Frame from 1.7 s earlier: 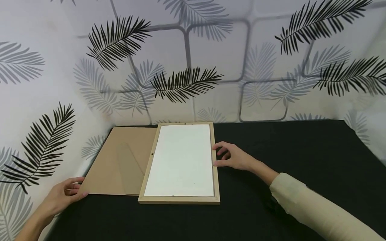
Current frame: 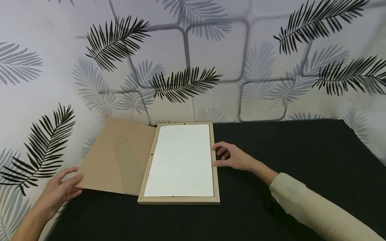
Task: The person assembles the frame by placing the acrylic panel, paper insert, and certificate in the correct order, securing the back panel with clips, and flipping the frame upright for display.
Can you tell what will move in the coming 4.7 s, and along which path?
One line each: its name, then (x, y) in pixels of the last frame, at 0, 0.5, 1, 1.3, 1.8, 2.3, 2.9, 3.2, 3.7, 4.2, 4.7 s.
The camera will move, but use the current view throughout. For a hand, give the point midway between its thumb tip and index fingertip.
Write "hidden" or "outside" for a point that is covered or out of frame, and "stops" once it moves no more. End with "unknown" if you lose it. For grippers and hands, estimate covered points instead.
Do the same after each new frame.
brown back panel with stand: (116, 155) (115, 153) (122, 143) (138, 148) (145, 152) (164, 158) (177, 156) (178, 156) (181, 158) stops
left hand: (92, 168) (89, 163) (90, 159) (106, 164) (115, 169) (136, 171) (150, 170) (151, 169) (154, 173) stops

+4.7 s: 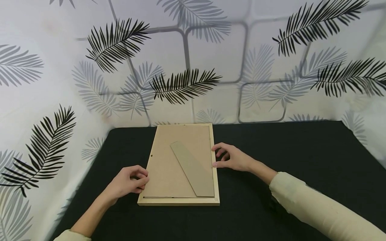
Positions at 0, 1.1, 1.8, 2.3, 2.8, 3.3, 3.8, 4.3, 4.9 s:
left hand: (154, 174) (156, 166) (160, 155) (161, 156) (158, 160) stops
right hand: (212, 155) (212, 154) (207, 141) (206, 141) (210, 146) (207, 158) (207, 158) (208, 159) (212, 150)

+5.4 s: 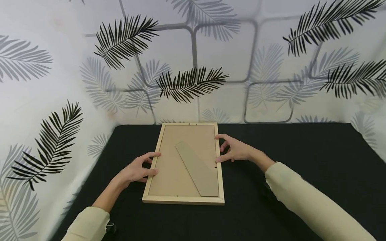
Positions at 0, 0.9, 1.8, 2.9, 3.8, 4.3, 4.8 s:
left hand: (163, 159) (164, 159) (165, 166) (183, 182) (184, 178) stops

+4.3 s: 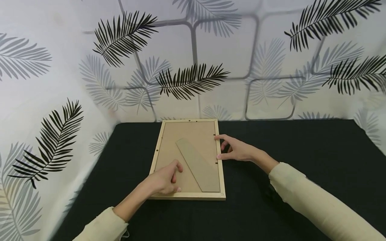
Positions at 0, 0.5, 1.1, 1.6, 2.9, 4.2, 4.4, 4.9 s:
left hand: (184, 176) (183, 175) (156, 164) (159, 163) stops
right hand: (215, 145) (216, 145) (215, 143) (217, 143) (200, 130) stops

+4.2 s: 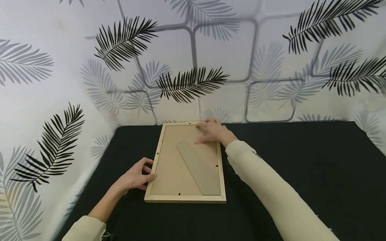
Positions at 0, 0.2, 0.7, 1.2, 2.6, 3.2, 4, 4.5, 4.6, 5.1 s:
left hand: (160, 166) (160, 166) (160, 166) (158, 164) (163, 151) (166, 147) (168, 148) (164, 153) (163, 157) (163, 159)
right hand: (197, 132) (196, 132) (198, 132) (216, 140) (218, 148) stops

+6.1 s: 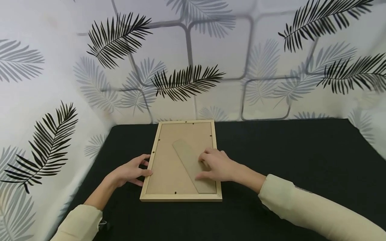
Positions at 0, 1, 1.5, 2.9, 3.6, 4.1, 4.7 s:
brown back panel with stand: (183, 156) (183, 158) (183, 156) (179, 148) (184, 150) (182, 145) (183, 152)
wooden picture frame: (183, 158) (183, 160) (182, 159) (176, 151) (181, 152) (178, 147) (178, 155)
left hand: (158, 160) (156, 161) (156, 150) (162, 122) (168, 123) (169, 120) (171, 123)
right hand: (199, 166) (196, 161) (201, 148) (218, 142) (220, 143) (222, 139) (221, 145)

